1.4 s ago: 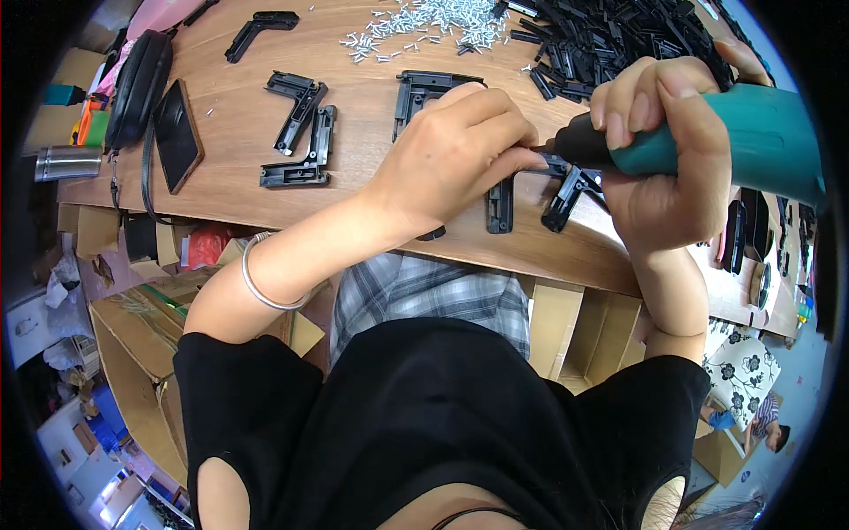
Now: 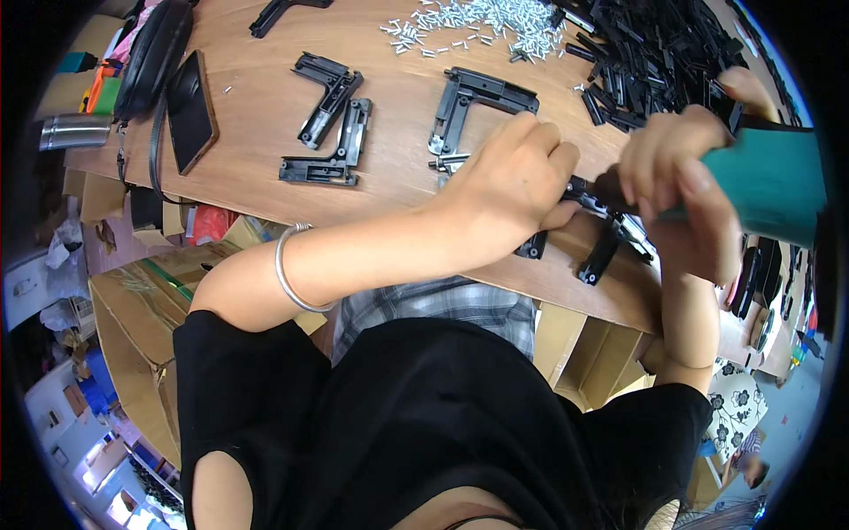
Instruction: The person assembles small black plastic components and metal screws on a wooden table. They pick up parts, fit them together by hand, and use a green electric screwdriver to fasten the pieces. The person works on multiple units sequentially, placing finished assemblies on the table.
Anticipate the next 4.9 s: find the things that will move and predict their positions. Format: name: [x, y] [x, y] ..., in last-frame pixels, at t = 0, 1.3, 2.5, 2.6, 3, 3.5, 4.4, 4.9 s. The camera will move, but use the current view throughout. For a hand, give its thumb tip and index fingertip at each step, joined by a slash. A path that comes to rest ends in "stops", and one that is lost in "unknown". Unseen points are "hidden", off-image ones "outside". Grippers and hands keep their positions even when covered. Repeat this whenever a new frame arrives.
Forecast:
green electric screwdriver: [736, 185] [735, 140] [643, 97] [664, 96] [703, 103] [675, 17] outside [787, 169]
black L-shaped plastic assembly: [448, 167] [448, 167] [483, 181] [468, 176] stops
black L-shaped plastic assembly: [468, 93] [468, 93] [468, 93] [468, 93] [468, 93] [468, 93] [507, 92] [479, 74]
left hand: [568, 213]/[570, 170] [502, 158]/[494, 138] [498, 184]/[492, 147] [499, 150]/[490, 116] [453, 41]/[447, 23] [495, 101]/[482, 79] [504, 103]/[497, 62] [492, 89]/[475, 62]

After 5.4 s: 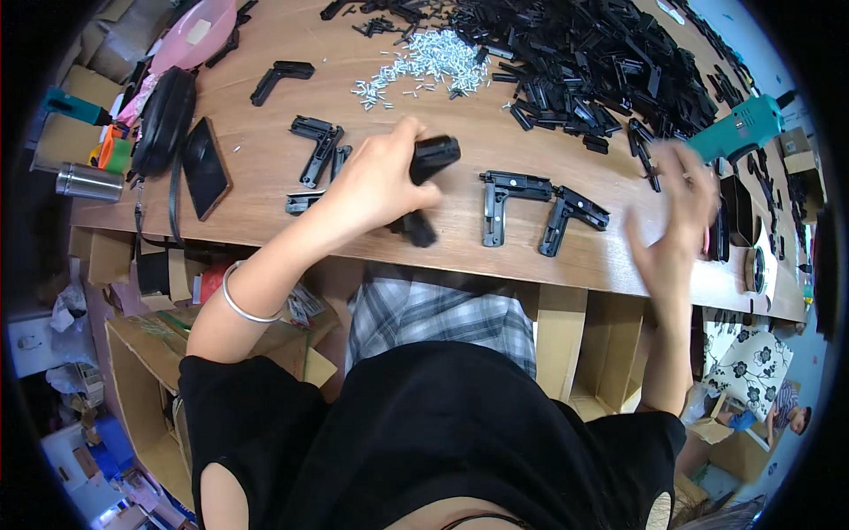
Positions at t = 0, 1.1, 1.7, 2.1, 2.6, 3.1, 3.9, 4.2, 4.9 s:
black L-shaped plastic assembly: [568, 209] [348, 322] hidden hidden hidden hidden hidden hidden hidden
black L-shaped plastic assembly: [503, 192] [346, 325] hidden hidden hidden hidden hidden hidden hidden
black L-shaped plastic assembly: [417, 225] [280, 373] hidden hidden hidden hidden hidden hidden hidden
black L-shaped plastic assembly: [428, 158] [276, 325] [138, 430] hidden hidden hidden hidden hidden hidden
black L-shaped plastic assembly: [279, 76] [279, 76] [279, 76] [279, 76] [293, 77] [332, 39] [420, 61] [422, 68] [410, 81]
small black plastic lever: hidden hidden hidden hidden hidden hidden [457, 44] [440, 66] hidden
left hand: [436, 191]/[423, 141] [317, 340]/[323, 317] [141, 419]/[121, 418] [195, 168]/[191, 145] [296, 78]/[271, 75] [330, 42]/[343, 35] [434, 74]/[437, 51] [443, 83]/[446, 56] [414, 88]/[389, 55]
right hand: [640, 206]/[666, 152] [374, 325]/[337, 284] [314, 192]/[294, 165] [346, 225]/[327, 183] [462, 200]/[463, 160] [412, 32]/[405, 34] [479, 45]/[473, 32] [453, 72]/[451, 55] [441, 68]/[421, 62]

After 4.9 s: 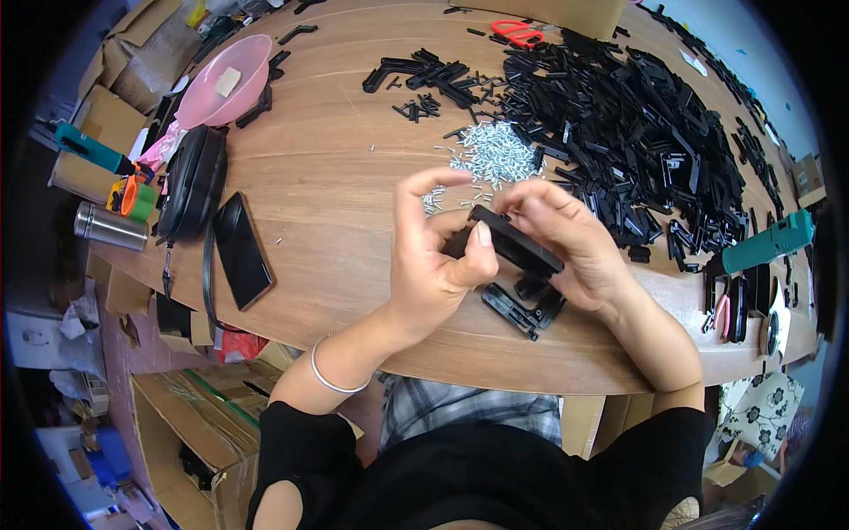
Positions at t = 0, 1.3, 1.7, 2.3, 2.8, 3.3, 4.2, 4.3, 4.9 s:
black L-shaped plastic assembly: [497, 238] hidden [376, 279] stops
black L-shaped plastic assembly: [533, 285] [457, 268] [423, 303] [461, 345] [491, 380] [479, 408] [464, 380] [450, 351] [437, 307]
black L-shaped plastic assembly: [528, 317] [528, 317] [528, 317] [528, 317] [528, 317] [528, 317] [528, 317] [528, 317] [532, 381]
small black plastic lever: hidden hidden [454, 134] [473, 346] [496, 389] hidden hidden hidden hidden
left hand: [494, 234]/[464, 182] [390, 225]/[446, 229] [374, 307]/[414, 284] [465, 364]/[469, 316] [492, 403]/[500, 362] [494, 420]/[489, 363] [461, 385]/[458, 358] [443, 352]/[439, 327] [508, 386]/[477, 279]
right hand: [523, 215]/[499, 197] [443, 229]/[424, 205] [460, 135]/[462, 127] [495, 346]/[484, 330] [507, 394]/[513, 386] [497, 434]/[493, 407] [548, 347]/[564, 309] [542, 330]/[578, 274] [565, 407]/[532, 313]

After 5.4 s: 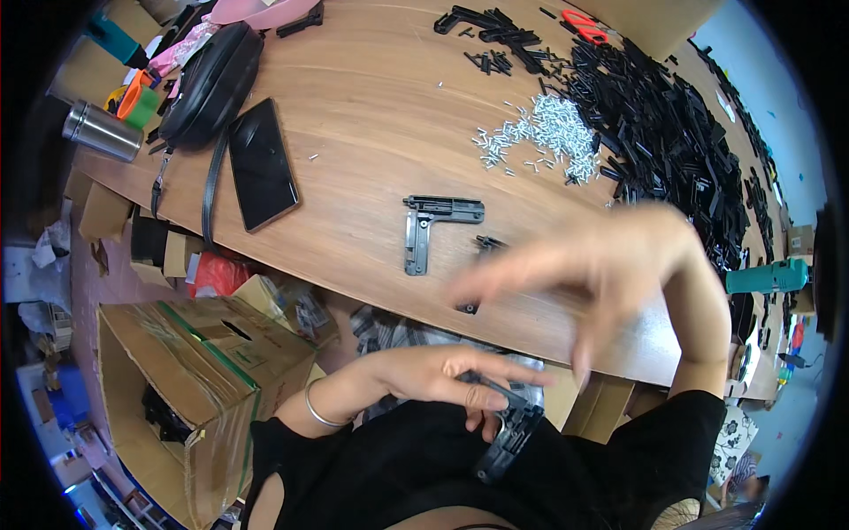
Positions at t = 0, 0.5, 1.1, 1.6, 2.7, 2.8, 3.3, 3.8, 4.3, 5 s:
black L-shaped plastic assembly: [513, 424] [474, 396] [500, 329] [539, 369] [551, 396] [544, 394] [550, 400] [577, 442] [599, 319] [589, 297]
small black plastic lever: hidden [533, 69] [589, 276] [572, 377] hidden hidden hidden hidden hidden hidden
left hand: [503, 405]/[528, 401] [448, 383]/[490, 351] [500, 345]/[502, 295] [537, 382]/[546, 345] [555, 408]/[555, 357] [550, 409]/[550, 353] [554, 412]/[558, 353] [557, 445]/[584, 416] [595, 321]/[596, 305] [540, 290]/[549, 249]
right hand: [552, 321]/[466, 265] [534, 78]/[538, 67] [610, 281]/[598, 275] [585, 379]/[592, 370] [560, 433]/[562, 394] [551, 444]/[554, 397] [549, 447]/[559, 397] [571, 423]/[562, 384] [663, 222]/[661, 210] [637, 164]/[632, 148]

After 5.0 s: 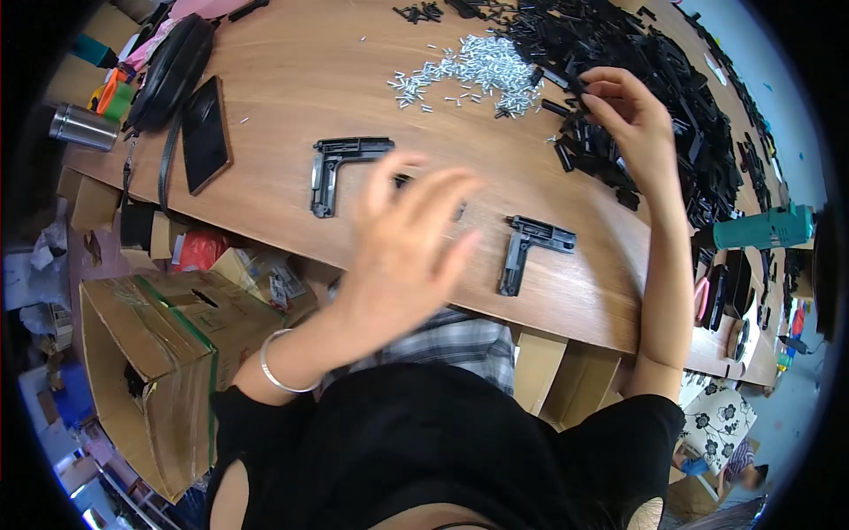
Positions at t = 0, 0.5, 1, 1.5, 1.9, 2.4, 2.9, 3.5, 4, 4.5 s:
black L-shaped plastic assembly: [336, 158] [336, 158] [336, 158] [336, 158] [336, 158] [336, 158] [336, 158] [361, 164] stops
black L-shaped plastic assembly: [424, 192] [448, 176] [448, 177] [448, 177] [448, 177] [443, 182] [446, 195] stops
small black plastic cover: [578, 87] [568, 198] [528, 226] hidden hidden hidden hidden hidden hidden hidden
small black plastic cover: hidden hidden hidden [554, 100] [468, 151] [450, 171] hidden hidden hidden hidden
small black plastic cover: hidden hidden hidden hidden hidden hidden hidden [516, 76] [376, 149] hidden
left hand: [463, 232]/[467, 182] [449, 195]/[437, 154] [525, 284]/[522, 206] [466, 214]/[447, 148] [447, 205]/[432, 139] [445, 207]/[429, 140] [448, 206]/[425, 140] [374, 188]/[352, 137] [389, 191]/[353, 129] [385, 180]/[361, 133]
right hand: [590, 94]/[582, 78] [584, 219]/[579, 200] [545, 252]/[544, 230] [566, 102]/[556, 78] [492, 169]/[488, 151] [476, 188]/[466, 172] [496, 144]/[482, 130] [530, 88]/[512, 70] [404, 154]/[393, 136] [456, 160]/[435, 127]

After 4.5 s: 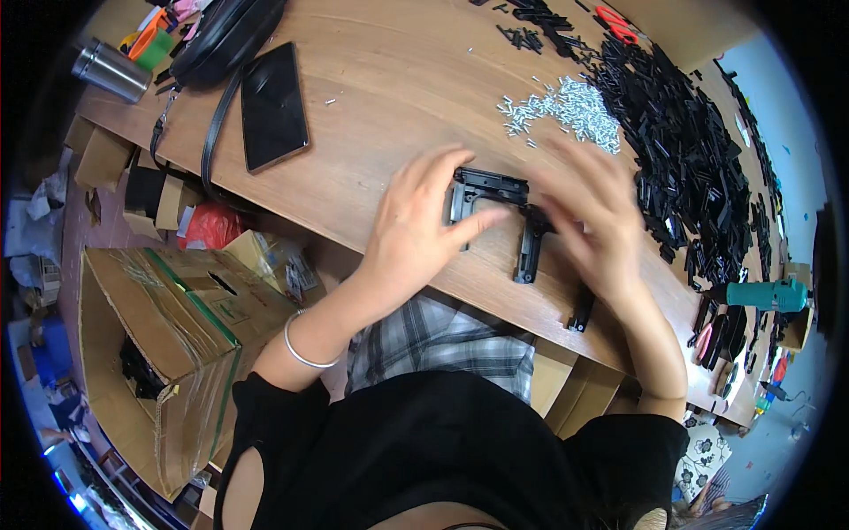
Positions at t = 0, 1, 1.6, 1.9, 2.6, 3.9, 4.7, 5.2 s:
green electric screwdriver: [761, 294] [761, 288] [736, 258] [713, 241] [681, 200] [672, 177] [595, 131] [588, 119]
black L-shaped plastic assembly: [474, 189] [471, 179] [471, 179] [471, 179] [471, 179] hidden [489, 182] [491, 180]
left hand: [486, 204]/[471, 150] [545, 155]/[543, 146] [565, 232]/[567, 216] [558, 237]/[569, 200] [556, 238]/[552, 202] [520, 191]/[520, 164] [499, 194]/[490, 155] [497, 193]/[489, 154]
right hand: [560, 203]/[556, 172] [747, 254]/[767, 216] [724, 227]/[753, 172] [682, 204]/[720, 164] [664, 184]/[662, 124] [677, 108]/[689, 69] [581, 69]/[605, 38] [547, 84]/[570, 42]

